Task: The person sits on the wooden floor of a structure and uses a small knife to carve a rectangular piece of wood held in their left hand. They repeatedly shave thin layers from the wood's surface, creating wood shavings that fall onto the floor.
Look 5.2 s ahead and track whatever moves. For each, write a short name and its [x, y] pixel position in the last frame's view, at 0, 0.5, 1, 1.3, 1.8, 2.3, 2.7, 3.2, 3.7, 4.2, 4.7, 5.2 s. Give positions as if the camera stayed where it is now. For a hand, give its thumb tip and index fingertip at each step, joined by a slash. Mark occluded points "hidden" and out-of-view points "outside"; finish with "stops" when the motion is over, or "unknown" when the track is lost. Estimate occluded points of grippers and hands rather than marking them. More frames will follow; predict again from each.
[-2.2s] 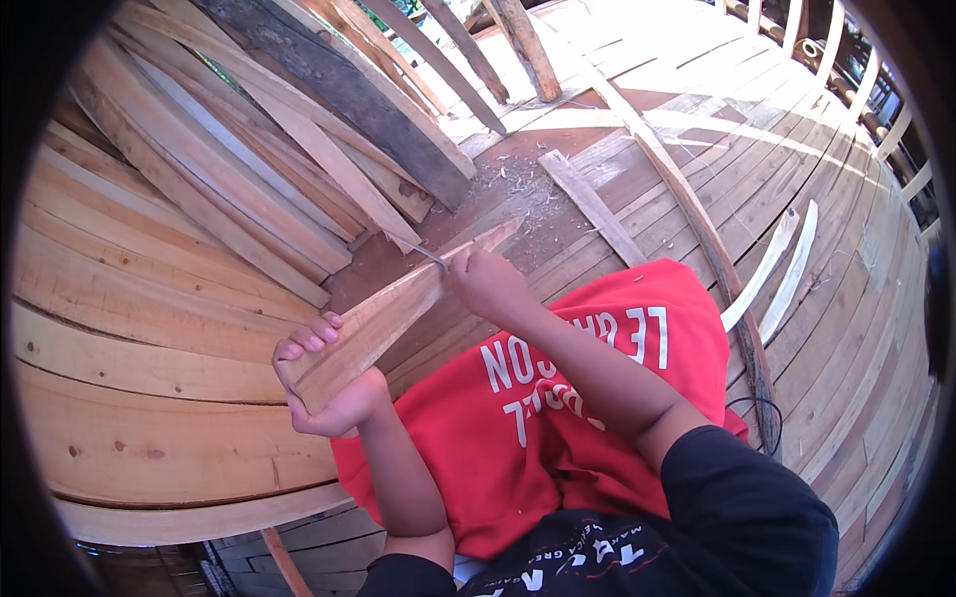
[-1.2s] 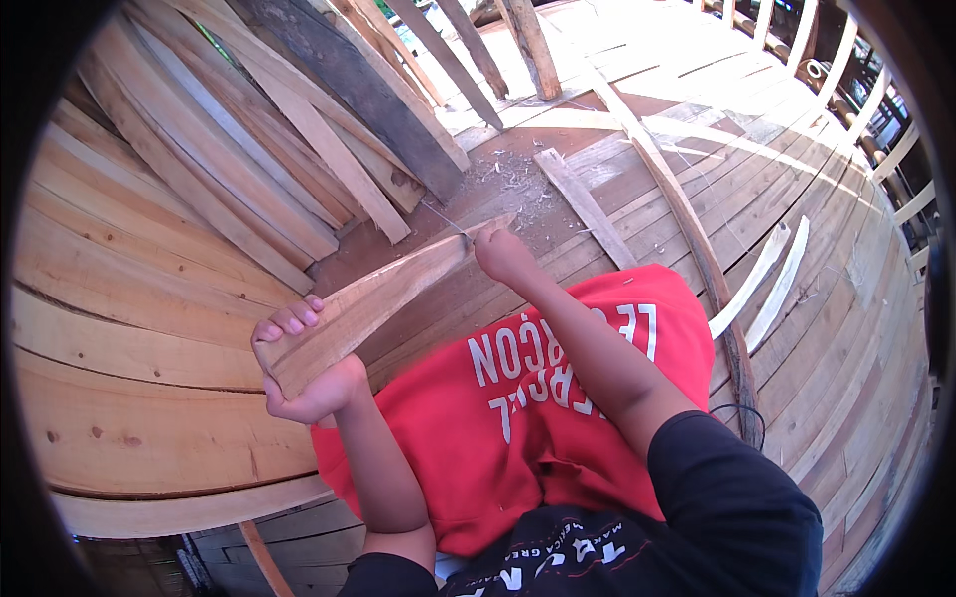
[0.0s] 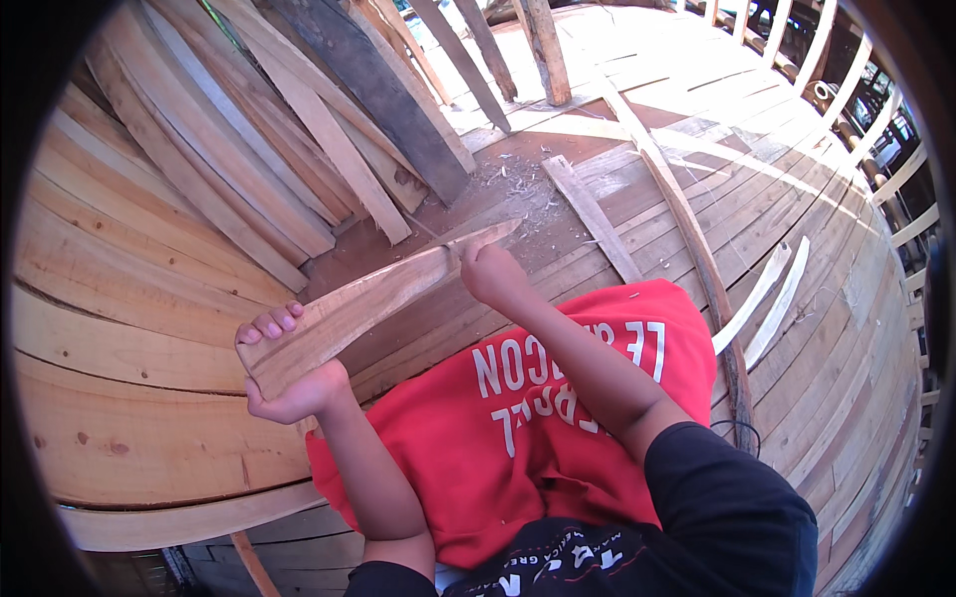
tapered wooden piece: [358, 307] [345, 318] [338, 320] [331, 339] [333, 316] [323, 320] [336, 325] [317, 315] [310, 303] [302, 298] [289, 297] [296, 288]
small carving knife: [447, 246] [434, 255] [478, 230] [450, 237] [483, 230] [458, 239] [531, 225] [445, 245] [462, 235] [457, 239] [465, 240] [472, 233]
left hand: [247, 379]/[255, 341] [257, 392]/[269, 341] [264, 378]/[280, 324] [271, 391]/[303, 331] [260, 365]/[283, 312] [257, 368]/[273, 316] [272, 373]/[306, 301] [244, 362]/[254, 320] [239, 353]/[253, 308] [229, 352]/[243, 305] [224, 354]/[247, 303] [222, 349]/[239, 300]
right hand: [474, 245]/[477, 266] [459, 248]/[470, 270] [496, 228]/[502, 246] [472, 241]/[484, 260] [495, 237]/[504, 246] [476, 244]/[490, 259] [539, 238]/[546, 244] [466, 250]/[478, 262] [476, 241]/[489, 252] [474, 241]/[491, 258] [485, 243]/[500, 257] [486, 234]/[499, 250]

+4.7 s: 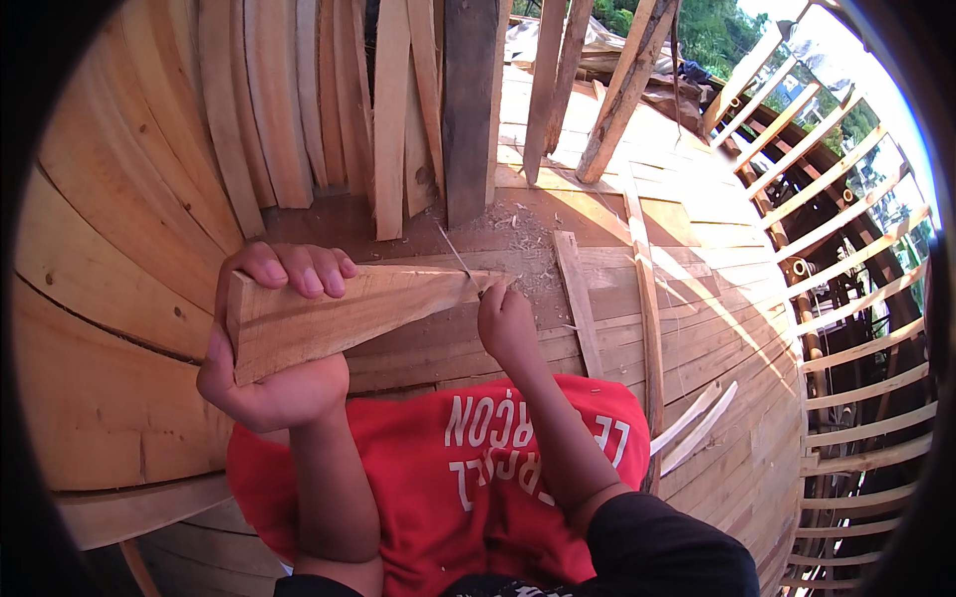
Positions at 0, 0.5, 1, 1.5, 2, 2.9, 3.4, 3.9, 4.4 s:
tapered wooden piece: [356, 306] [366, 294] [370, 295] [358, 302] [347, 304] [525, 340] [501, 312] [408, 344] [398, 336]
small carving knife: [471, 278] [484, 275] [498, 280] [473, 274] [492, 277] [554, 314] [582, 278] [498, 314] [499, 292]
left hand: [206, 347]/[273, 278] [204, 335]/[260, 266] [212, 350]/[274, 272] [203, 354]/[271, 282] [203, 334]/[275, 287] [445, 237]/[527, 214] [411, 206]/[464, 184] [253, 291]/[293, 337] [230, 286]/[267, 334]
right hand: [493, 292]/[494, 308] [502, 285]/[500, 304] [510, 292]/[513, 305] [490, 291]/[494, 298] [508, 280]/[506, 293] [559, 314]/[549, 336] [574, 287]/[568, 311] [490, 311]/[490, 326] [507, 301]/[502, 330]

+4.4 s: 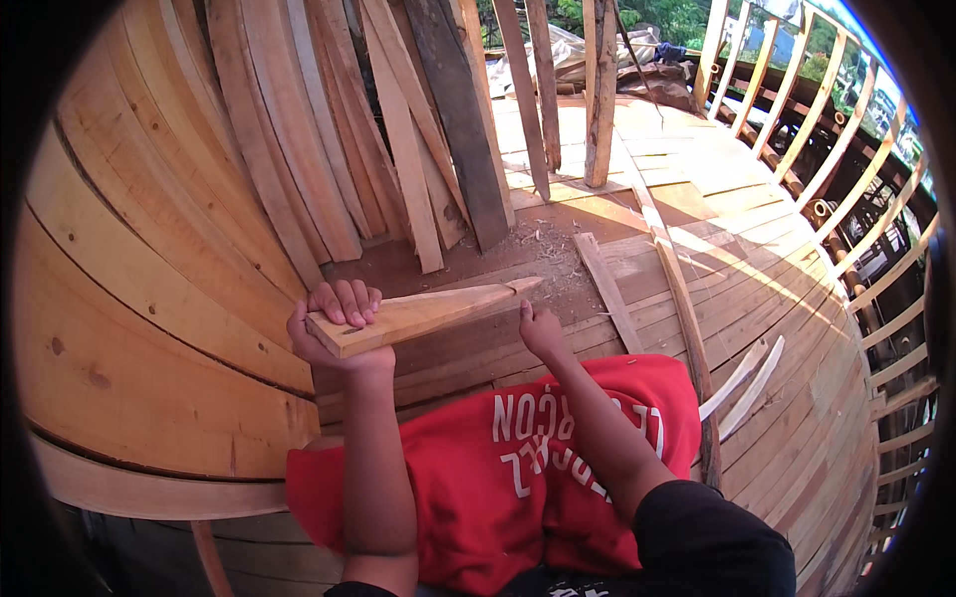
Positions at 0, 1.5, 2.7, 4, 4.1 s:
tapered wooden piece: [421, 313] [444, 321] [411, 331] [449, 323] [454, 325]
small carving knife: [518, 296] [514, 295] [476, 304] [462, 308] [480, 308]
left hand: [304, 297]/[332, 323] [312, 308]/[347, 335] [307, 324]/[343, 339] [319, 324]/[349, 341] [324, 325]/[353, 342]
right hand: [526, 301]/[530, 328] [518, 302]/[517, 331] [498, 305]/[498, 329] stops

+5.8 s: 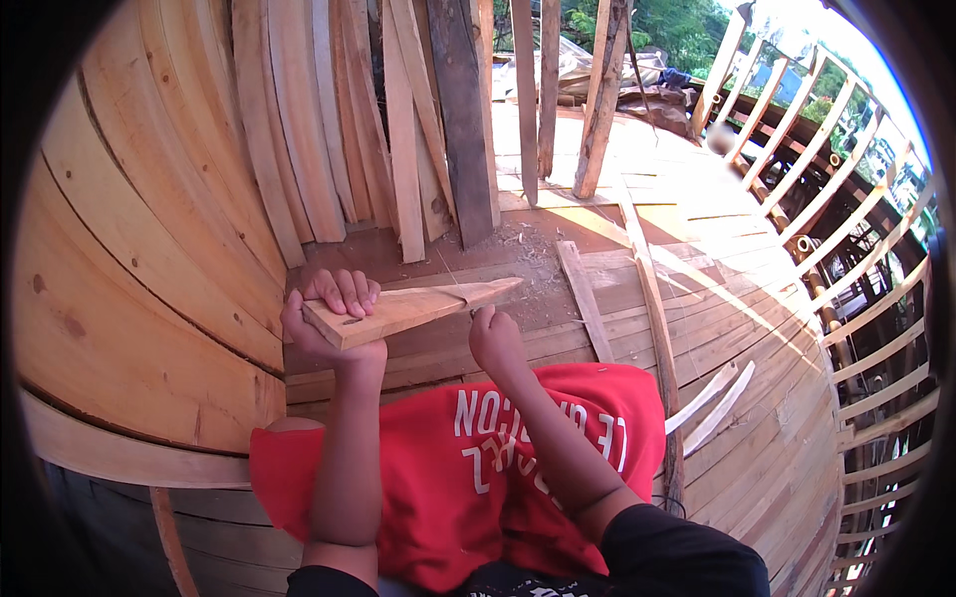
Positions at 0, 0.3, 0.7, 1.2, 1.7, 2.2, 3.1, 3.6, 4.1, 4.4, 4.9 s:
tapered wooden piece: [406, 309] [410, 308] [422, 305] [404, 308] [406, 299] [453, 271] [427, 326] [403, 310] [430, 304] [435, 309] [451, 310]
small carving knife: [466, 301] [484, 302] [511, 297] [495, 301] [483, 283] [505, 280] [467, 277] [466, 288] [474, 287] [440, 286] [453, 279]
left hand: [296, 287]/[332, 311] [298, 287]/[337, 313] [299, 286]/[336, 311] [288, 285]/[325, 307] [286, 302]/[321, 298] [359, 280]/[397, 262] [341, 340]/[387, 316] [308, 319]/[345, 297] [305, 319]/[341, 293] [308, 323]/[339, 296] [320, 319]/[350, 295]
right hand: [491, 306]/[488, 329] [501, 302]/[499, 322] [510, 306]/[510, 322] [514, 307]/[509, 324] [485, 298]/[493, 307] [484, 288]/[496, 294] [475, 295]/[475, 321] [476, 299]/[480, 334] [482, 297]/[481, 327] [466, 296]/[465, 328] [460, 297]/[460, 321]

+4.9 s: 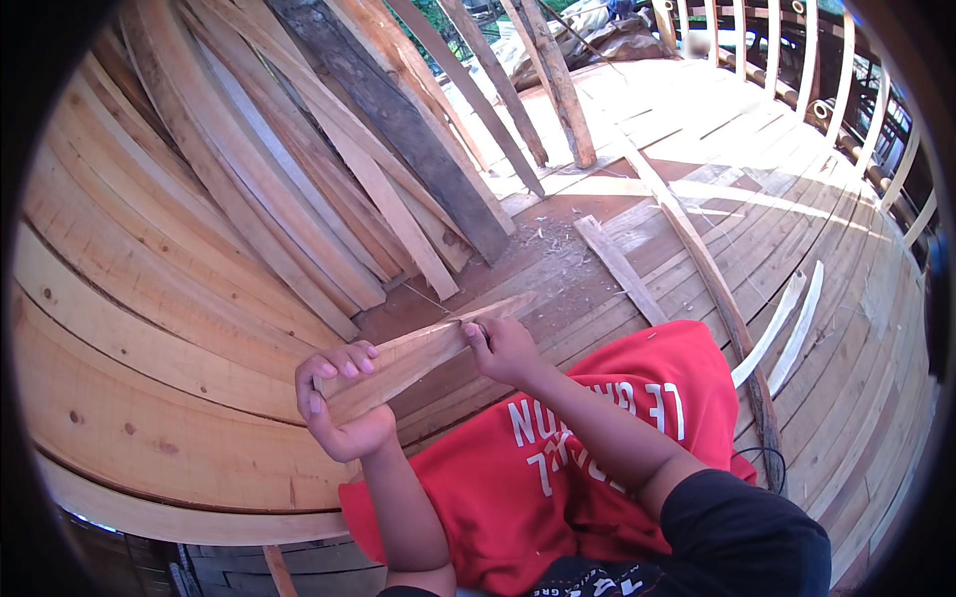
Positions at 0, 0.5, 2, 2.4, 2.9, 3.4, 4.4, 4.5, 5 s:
tapered wooden piece: [411, 358] [407, 357] [369, 357] [372, 359] [402, 355] [413, 344] [365, 366] [373, 359] [391, 350]
small carving knife: [453, 315] [502, 304] [530, 298] [497, 300] [468, 318] [494, 304] [483, 307] [494, 303] [524, 296]
right hand: [461, 329]/[477, 347] [501, 313]/[515, 333] [519, 308]/[531, 325] [501, 314]/[513, 334] [486, 319]/[496, 338] [501, 311]/[510, 331] [499, 311]/[512, 331] [509, 307]/[520, 327] [520, 302]/[534, 321]

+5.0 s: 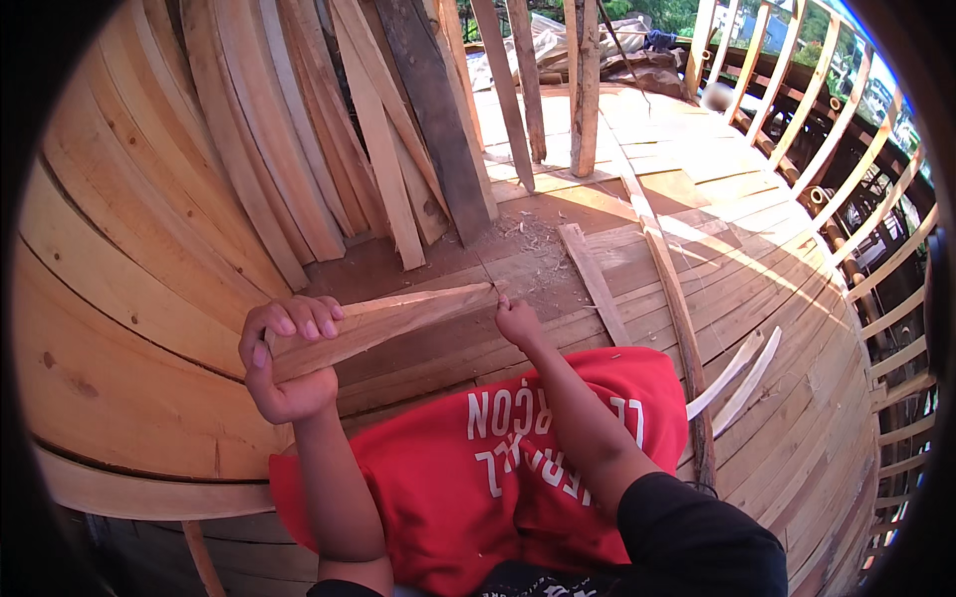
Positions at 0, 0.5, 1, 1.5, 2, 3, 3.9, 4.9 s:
tapered wooden piece: [381, 321] [387, 322] [391, 319] [386, 313] [389, 317] [334, 337] [395, 322] [338, 327]
small carving knife: [494, 288] [445, 295] [426, 290] [465, 287] [437, 288] [461, 283] [490, 291] [442, 290]
left hand: [261, 354]/[285, 336] [247, 360]/[265, 335] [239, 351]/[254, 322] [226, 346]/[240, 317] [240, 347]/[257, 319] [262, 343]/[292, 320] [255, 360]/[278, 337] [252, 342]/[280, 323]
right hand: [491, 293]/[498, 316] [456, 298]/[458, 323] [460, 300]/[462, 324] [466, 297]/[468, 321] [446, 296]/[448, 324] [471, 298]/[479, 320] [486, 296]/[489, 320] [456, 298]/[469, 327]

